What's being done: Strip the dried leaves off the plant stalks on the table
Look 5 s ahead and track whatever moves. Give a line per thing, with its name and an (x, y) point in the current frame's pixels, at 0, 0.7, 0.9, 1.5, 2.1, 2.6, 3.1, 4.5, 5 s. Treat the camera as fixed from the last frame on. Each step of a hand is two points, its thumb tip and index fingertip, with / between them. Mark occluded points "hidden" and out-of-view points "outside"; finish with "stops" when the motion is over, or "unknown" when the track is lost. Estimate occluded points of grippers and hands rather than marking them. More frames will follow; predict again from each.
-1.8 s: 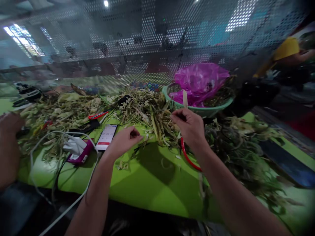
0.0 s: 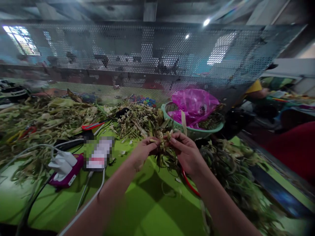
dried leafy plant stalk: (164, 145) (161, 147) (160, 147) (162, 147) (160, 145) (158, 144) (155, 146) (159, 148) (160, 147)
left hand: (162, 143)/(160, 143) (157, 145)/(156, 143) (157, 146)/(157, 143) (160, 147)/(157, 141) (157, 143)/(157, 141) (155, 144)/(155, 140) (153, 141)/(154, 139) (161, 147)/(160, 146) (160, 146)/(160, 143)
right hand: (171, 140)/(172, 139) (166, 141)/(168, 139) (166, 141)/(168, 140) (167, 140)/(169, 139) (167, 140)/(168, 139) (170, 144)/(167, 143) (155, 147)/(161, 143) (165, 142)/(165, 143) (163, 142)/(163, 144)

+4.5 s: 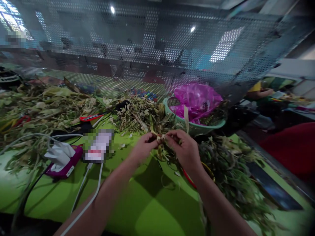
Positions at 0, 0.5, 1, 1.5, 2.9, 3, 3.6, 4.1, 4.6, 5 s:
left hand: (164, 141)/(163, 140) (163, 140)/(163, 137) (162, 141)/(159, 140) (165, 144)/(159, 142) (157, 140)/(154, 139) (156, 140)/(155, 140) (156, 141)/(154, 139) (156, 141)/(154, 138) (159, 141)/(157, 139) (158, 141)/(158, 139)
right hand: (168, 136)/(167, 137) (166, 136)/(165, 138) (166, 138)/(165, 136) (164, 140)/(163, 140) (159, 143)/(160, 139) (159, 143)/(160, 139) (160, 141)/(159, 139) (161, 142)/(160, 140) (164, 141)/(161, 142) (164, 142)/(161, 143)

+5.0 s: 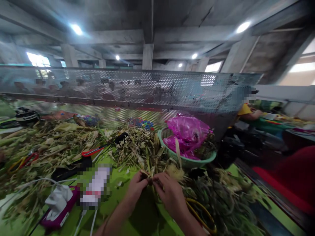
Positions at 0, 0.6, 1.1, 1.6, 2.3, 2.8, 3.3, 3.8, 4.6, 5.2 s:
left hand: (150, 181)/(150, 178) (148, 180)/(148, 179) (147, 178)/(148, 179) (148, 181)/(146, 180) (148, 182)/(148, 180) (151, 185)/(151, 181) (152, 185)/(152, 180) (155, 184)/(156, 180) (154, 183)/(155, 180) (153, 181)/(153, 180)
right hand: (156, 182)/(153, 183) (155, 183)/(152, 183) (154, 186)/(150, 185) (153, 186)/(150, 188) (155, 184)/(152, 185) (156, 183)/(153, 184) (156, 183)/(152, 181) (157, 179)/(154, 173) (156, 176)/(156, 179) (156, 177)/(154, 177)

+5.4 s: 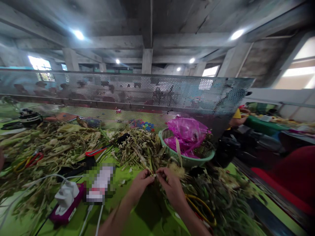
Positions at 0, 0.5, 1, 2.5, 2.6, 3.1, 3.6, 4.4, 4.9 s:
left hand: (156, 178)/(156, 176) (156, 177)/(155, 177) (162, 176)/(161, 176) (154, 169)/(154, 170) (155, 169)/(155, 170) (154, 168)/(155, 169) (154, 169)/(154, 170) (158, 173)/(159, 174) (159, 174)/(159, 174)
right hand: (158, 174)/(157, 174) (159, 174)/(157, 174) (162, 171)/(160, 172) (162, 169)/(162, 162) (163, 169)/(165, 160) (159, 173)/(159, 170) (156, 178)/(156, 173) (161, 172)/(160, 174) (161, 173)/(161, 174)

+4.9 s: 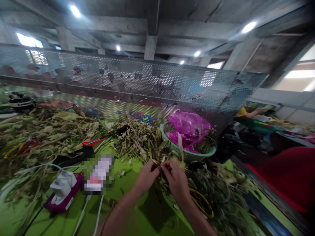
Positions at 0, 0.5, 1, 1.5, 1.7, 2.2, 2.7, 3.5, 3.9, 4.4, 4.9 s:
left hand: (160, 167)/(161, 167) (161, 167)/(160, 166) (161, 165)/(158, 162) (161, 165)/(159, 163) (161, 166)/(159, 165) (160, 164)/(158, 164) (158, 164)/(157, 165) (162, 169)/(162, 171) (161, 171)/(161, 175) (160, 166)/(160, 167) (154, 170)/(157, 166)
right hand: (163, 166)/(163, 167) (162, 165)/(162, 165) (162, 164)/(161, 167) (161, 165)/(162, 168) (161, 166)/(162, 167) (160, 166)/(160, 166) (167, 162)/(168, 158) (165, 165)/(165, 167) (163, 165)/(164, 167) (172, 166)/(166, 161) (168, 163)/(169, 162)

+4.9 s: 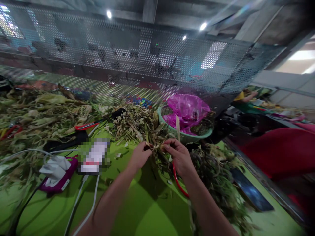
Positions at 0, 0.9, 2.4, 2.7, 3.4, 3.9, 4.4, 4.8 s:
left hand: (151, 152)/(154, 148) (156, 149)/(154, 146) (152, 152)/(153, 148) (152, 152)/(154, 148) (155, 153)/(155, 148) (156, 156)/(155, 152) (160, 151)/(153, 152) (154, 146)/(149, 148)
right hand: (165, 145)/(167, 144) (161, 148)/(161, 140) (158, 149)/(159, 147) (160, 148)/(162, 146) (161, 147)/(161, 147) (163, 148)/(163, 147) (164, 147)/(164, 144) (156, 151)/(157, 149)

